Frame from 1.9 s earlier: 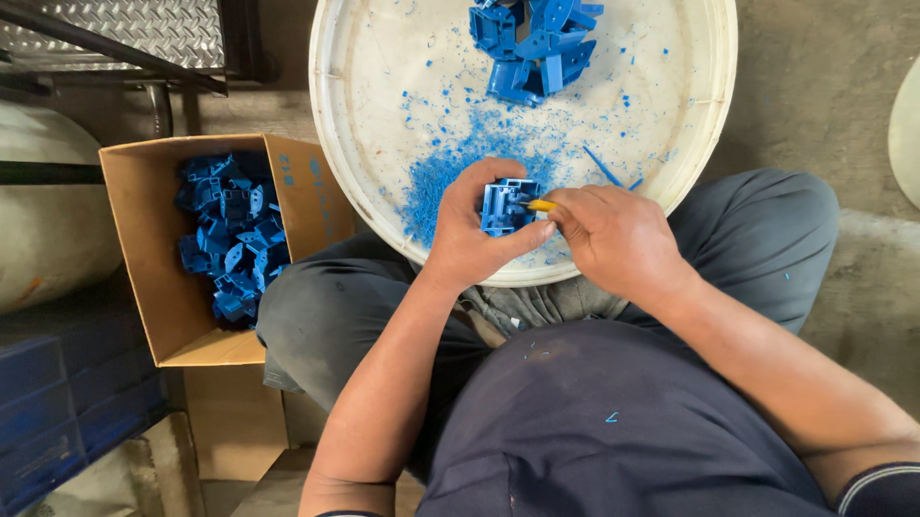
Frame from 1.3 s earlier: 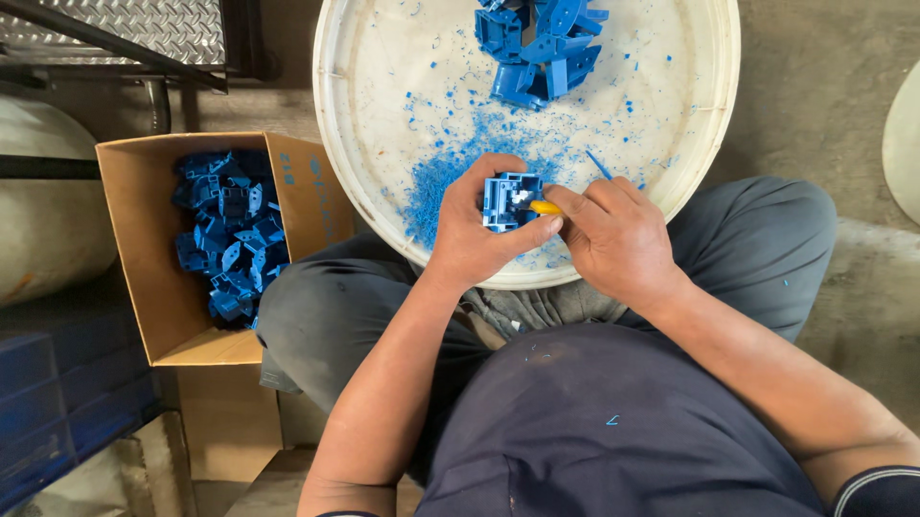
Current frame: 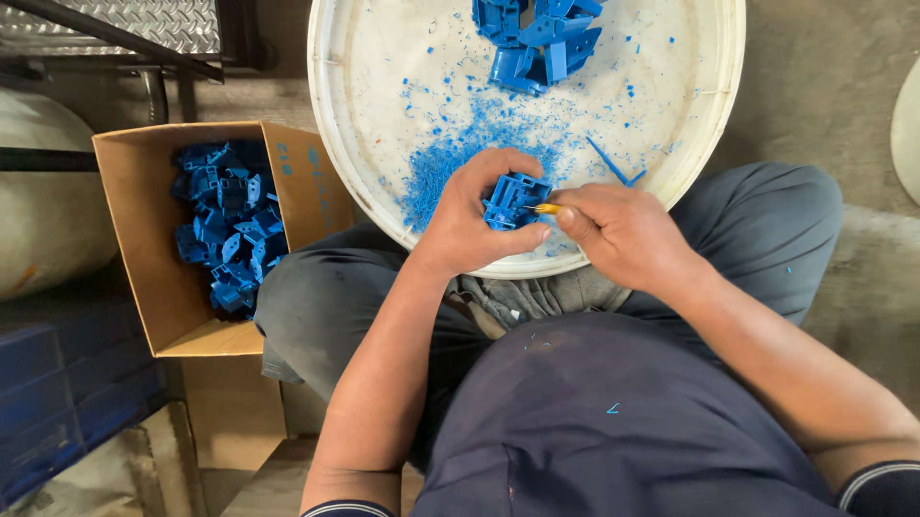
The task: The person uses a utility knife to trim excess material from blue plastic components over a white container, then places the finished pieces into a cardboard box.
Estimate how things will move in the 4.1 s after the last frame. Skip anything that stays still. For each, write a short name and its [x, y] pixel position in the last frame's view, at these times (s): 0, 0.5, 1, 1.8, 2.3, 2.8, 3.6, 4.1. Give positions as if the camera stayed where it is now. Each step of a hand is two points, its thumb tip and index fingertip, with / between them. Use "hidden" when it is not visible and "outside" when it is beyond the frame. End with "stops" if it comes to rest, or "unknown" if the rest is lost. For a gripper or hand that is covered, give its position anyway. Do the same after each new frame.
yellow utility knife: [551, 210] [557, 213] [549, 210] [555, 211] [552, 203] [561, 198] [579, 134] [575, 139]
blue plastic component: [515, 203] [516, 205] [512, 200] [519, 199] [522, 201] [522, 201] [537, 164] [525, 168]
left hand: [543, 232]/[534, 177] [544, 242]/[537, 182] [552, 225]/[533, 175] [556, 235]/[540, 178] [563, 227]/[539, 172] [564, 238]/[540, 173] [536, 201]/[519, 160] [527, 210]/[521, 157]
right hand: [557, 213]/[553, 203] [556, 227]/[559, 202] [560, 222]/[553, 199] [560, 217]/[560, 207] [562, 207]/[565, 204] [567, 208]/[572, 198] [568, 150]/[568, 170] [566, 149]/[561, 167]

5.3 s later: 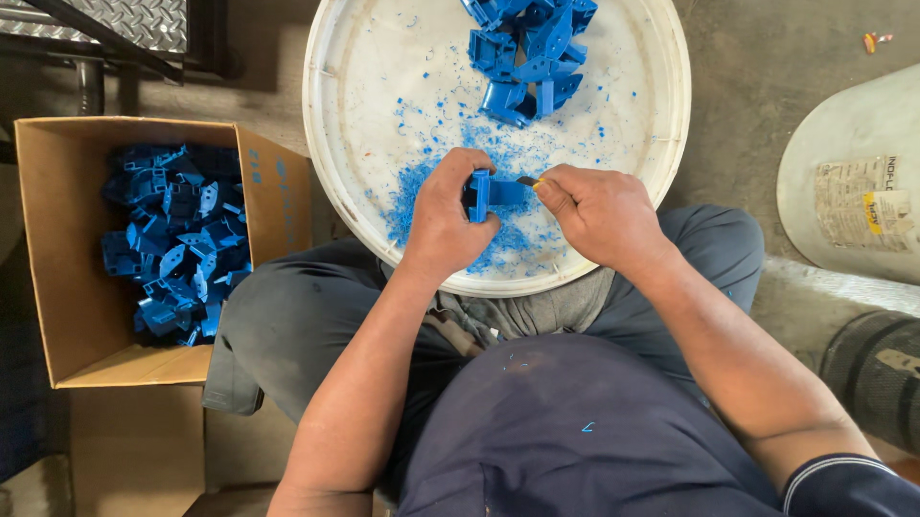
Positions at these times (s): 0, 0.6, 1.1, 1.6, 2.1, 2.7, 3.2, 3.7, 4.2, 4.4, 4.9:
yellow utility knife: [539, 185] [544, 189] [550, 185] [546, 193] [544, 198] [546, 193] [535, 203] [538, 208] [559, 198] [562, 183] [585, 147]
blue plastic component: [493, 195] [473, 182] [468, 186] [475, 188] [474, 190] [469, 205] [478, 217] [481, 220] [482, 212] [337, 176] [61, 354]
left hand: [490, 214]/[489, 170] [494, 204]/[471, 162] [500, 201]/[474, 168] [500, 199]/[479, 172] [501, 198]/[478, 176] [472, 173]/[488, 174] [484, 187]/[505, 185] [489, 186]/[506, 191] [486, 181]/[505, 173] [364, 169]/[328, 132] [409, 150]/[382, 125]
right hand: [539, 187]/[548, 195] [543, 196]/[533, 177] [512, 217]/[537, 175] [509, 216]/[551, 198] [508, 218]/[550, 206] [509, 225]/[538, 204] [498, 225]/[538, 213] [499, 221]/[541, 218] [523, 218]/[538, 193] [560, 183]/[547, 182] [560, 151]/[568, 138]

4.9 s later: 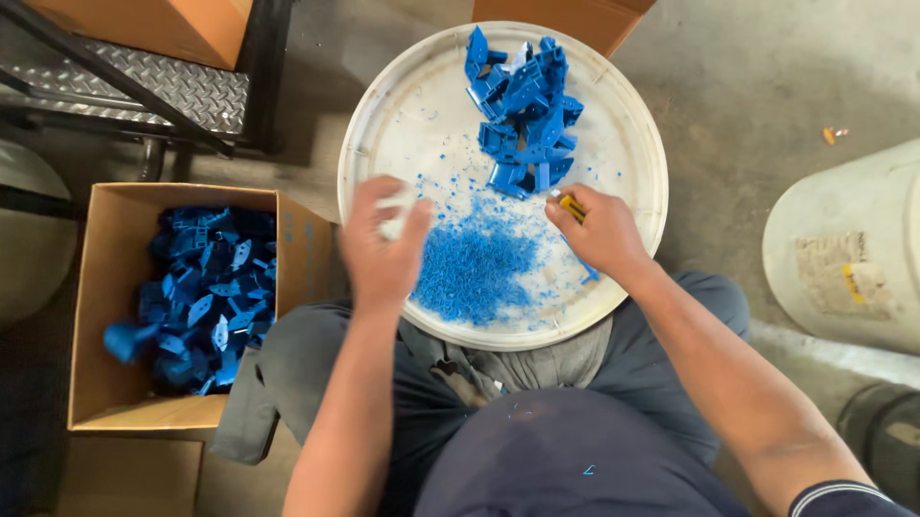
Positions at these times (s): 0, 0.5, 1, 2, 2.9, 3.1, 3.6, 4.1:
yellow utility knife: [572, 207] [553, 125] [552, 52] [499, 42] [492, 38] [491, 35] [508, 221] [564, 247]
blue plastic component: [482, 55] [482, 55] [482, 55] [482, 55] [454, 31] [450, 42] [473, 180] [506, 255]
left hand: [424, 206]/[403, 186] [468, 207]/[448, 190] [470, 204]/[450, 187] [476, 203]/[461, 183] [483, 201]/[466, 179] [474, 194]/[456, 173] [474, 193]/[477, 174] [510, 259]/[513, 240]
right hand: [551, 210]/[558, 199] [512, 134]/[521, 129] [534, 61]/[541, 44] [473, 50]/[467, 40] [470, 47]/[460, 36] [460, 45]/[457, 32] [487, 220]/[484, 206] [536, 253]/[534, 228]

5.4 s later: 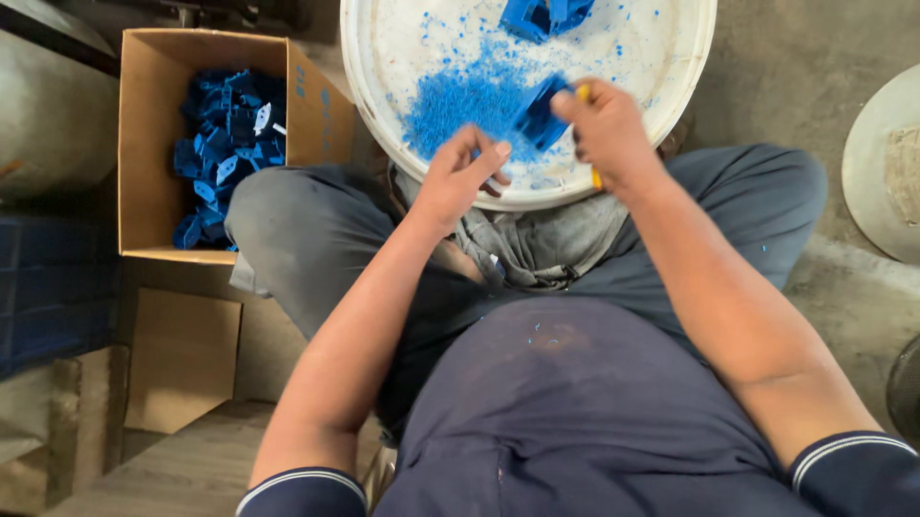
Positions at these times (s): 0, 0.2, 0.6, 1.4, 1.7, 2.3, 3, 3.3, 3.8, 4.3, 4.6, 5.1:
yellow utility knife: [589, 132] [619, 134] [640, 131] [567, 79] [538, 74] [478, 63] [496, 93] [492, 95] [494, 102] [493, 95] [493, 103] [492, 95]
blue plastic component: [543, 113] [582, 100] [606, 93] [527, 83] [496, 80] [478, 94] [486, 111] stops
left hand: [511, 164]/[502, 166] [518, 241]/[484, 229] [507, 262]/[468, 246] [525, 76]/[526, 56] [490, 54]/[503, 56] [466, 22]/[478, 46] [485, 46]/[487, 52] stops
right hand: [559, 103]/[561, 103] [600, 88]/[604, 91] [625, 77]/[626, 84] [538, 77]/[555, 72] [524, 59]/[515, 59] [480, 78]/[480, 62] [456, 137]/[497, 97] [457, 138]/[496, 98] [458, 137]/[491, 106] [455, 135]/[492, 97] [456, 138]/[498, 111] [455, 133]/[495, 100]

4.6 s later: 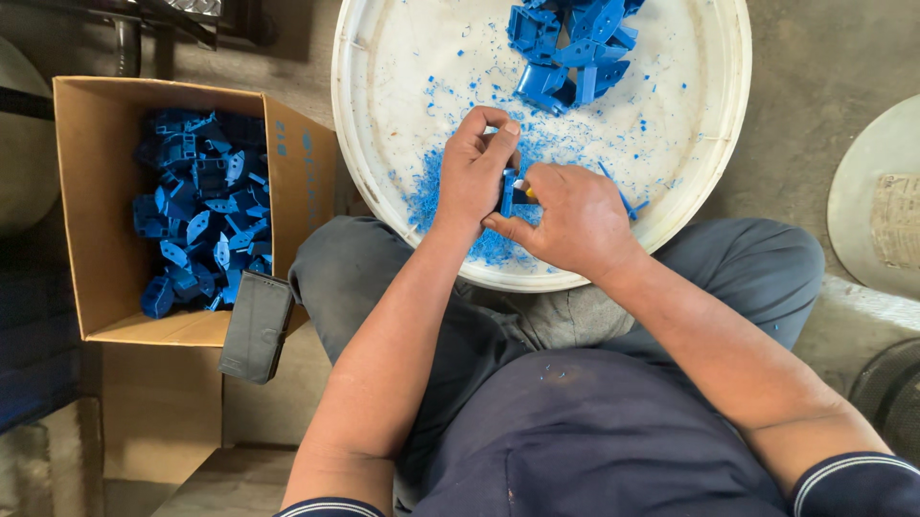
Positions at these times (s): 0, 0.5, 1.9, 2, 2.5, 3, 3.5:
yellow utility knife: [530, 191] [532, 185] [533, 204] [531, 205] [539, 194] [570, 155] [558, 165]
blue plastic component: [513, 194] [514, 191] [511, 186] [511, 187] [510, 180] [524, 166] [526, 168]
left hand: [515, 126]/[515, 129] [515, 123]/[515, 127] [514, 125]/[512, 127] [514, 125]/[512, 128] [509, 121]/[501, 127] [508, 118]/[519, 142] [509, 120]/[515, 150]
right hand: [490, 228]/[535, 198] [491, 225]/[534, 189] [489, 224]/[543, 212] [489, 225]/[544, 215] [502, 209]/[541, 205] [521, 202]/[558, 160] [507, 220]/[556, 166]

